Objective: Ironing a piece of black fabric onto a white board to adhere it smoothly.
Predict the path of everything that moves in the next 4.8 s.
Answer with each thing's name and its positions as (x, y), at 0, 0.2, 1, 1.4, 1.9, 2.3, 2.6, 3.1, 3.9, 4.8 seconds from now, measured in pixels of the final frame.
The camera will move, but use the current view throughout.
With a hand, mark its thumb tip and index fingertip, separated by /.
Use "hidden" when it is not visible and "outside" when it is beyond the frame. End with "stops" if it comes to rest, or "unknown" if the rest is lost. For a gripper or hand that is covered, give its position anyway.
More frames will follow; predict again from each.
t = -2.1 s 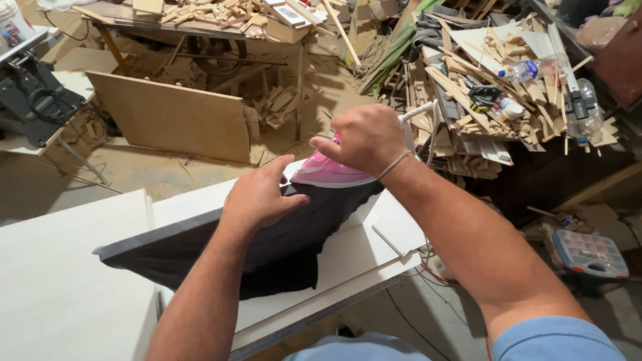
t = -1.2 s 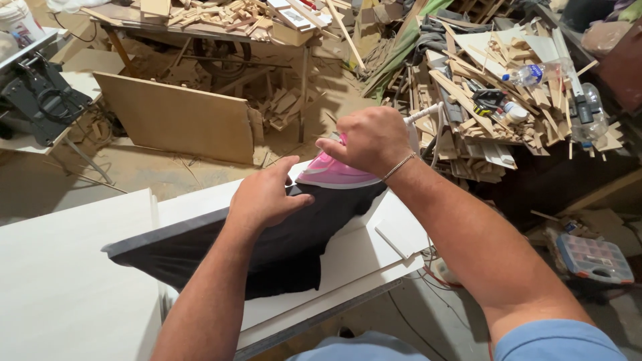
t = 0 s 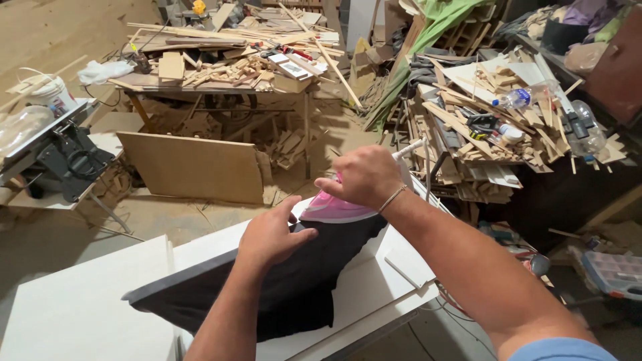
pink clothes iron: (339, 206) (340, 206) (340, 207) (336, 208) (341, 207) (343, 206) (342, 206) (310, 223) (359, 198) (314, 220)
black fabric: (281, 279) (282, 279) (286, 276) (302, 269) (281, 278) (278, 284) (276, 283) (274, 289) (270, 275) (272, 289)
white board: (369, 250) (370, 250) (368, 253) (376, 247) (373, 250) (372, 251) (372, 251) (364, 260) (362, 256) (361, 261)
left hand: (314, 236)/(298, 199) (313, 236)/(297, 199) (314, 235)/(301, 202) (312, 233)/(299, 200) (313, 236)/(298, 201) (283, 247)/(275, 234) (269, 250)/(259, 243) (268, 257)/(264, 226) (270, 257)/(260, 247) (271, 259)/(260, 238)
right hand: (317, 184)/(345, 177) (319, 185)/(345, 178) (319, 184)/(345, 179) (316, 182)/(343, 179) (319, 185)/(344, 177) (320, 186)/(347, 179) (320, 185)/(347, 179) (285, 202)/(312, 192) (341, 180)/(366, 172) (288, 199)/(316, 190)

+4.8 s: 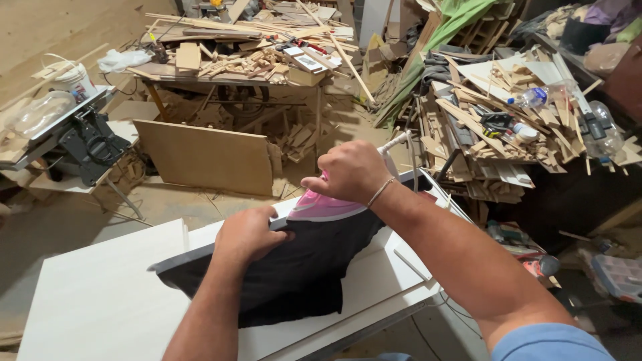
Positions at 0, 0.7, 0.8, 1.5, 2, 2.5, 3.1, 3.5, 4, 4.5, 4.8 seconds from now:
pink clothes iron: (329, 205) (333, 200) (319, 205) (390, 176) (399, 173) stops
black fabric: (286, 269) (287, 267) (287, 268) (297, 256) (300, 256) (297, 254) stops
white board: (373, 246) (379, 244) (379, 246) (389, 235) (390, 234) (389, 237) (384, 238) stops
left hand: (286, 240)/(275, 220) (289, 241)/(272, 236) stops
right hand: (304, 183)/(331, 176) (310, 181)/(335, 173) (295, 186)/(321, 176) (373, 157)/(394, 154) (382, 150)/(401, 147) stops

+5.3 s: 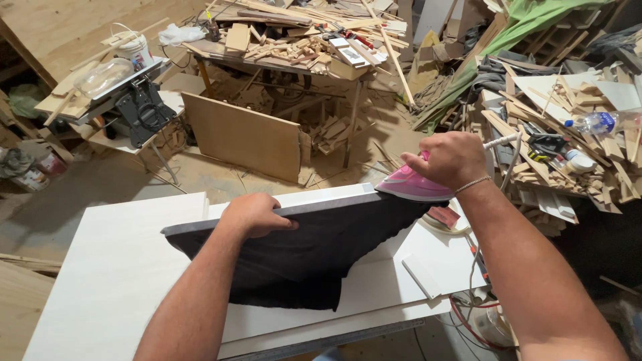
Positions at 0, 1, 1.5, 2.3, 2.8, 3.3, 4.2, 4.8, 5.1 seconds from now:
pink clothes iron: (415, 185) (415, 184) (405, 189) (379, 192) (363, 194) (357, 194) (350, 193) (344, 197) (342, 196)
right hand: (405, 155)/(430, 159) (405, 156)/(429, 159) (393, 158)/(419, 162) (363, 164)/(392, 166) (344, 166)/(374, 168) (337, 167)/(368, 167) (331, 166)/(362, 166) (325, 173)/(354, 169) (322, 170)/(352, 169)

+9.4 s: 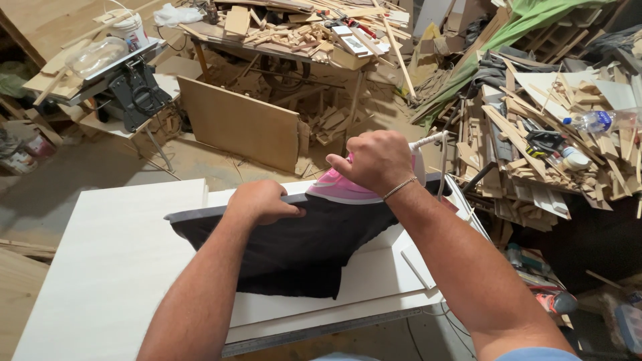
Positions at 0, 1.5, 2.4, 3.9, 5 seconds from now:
pink clothes iron: (347, 187) (348, 188) (374, 187) (363, 190) (328, 191)
white board: (380, 238) (385, 244) (395, 240) (389, 245) (374, 249)
left hand: (299, 219)/(283, 212) (301, 218)/(285, 210) (299, 220)/(281, 212) (302, 222)/(287, 213) (226, 219)/(219, 212)
right hand: (328, 160)/(359, 159) (326, 165)/(354, 162) (354, 167)/(378, 163) (341, 164)/(368, 167) (307, 166)/(337, 164)

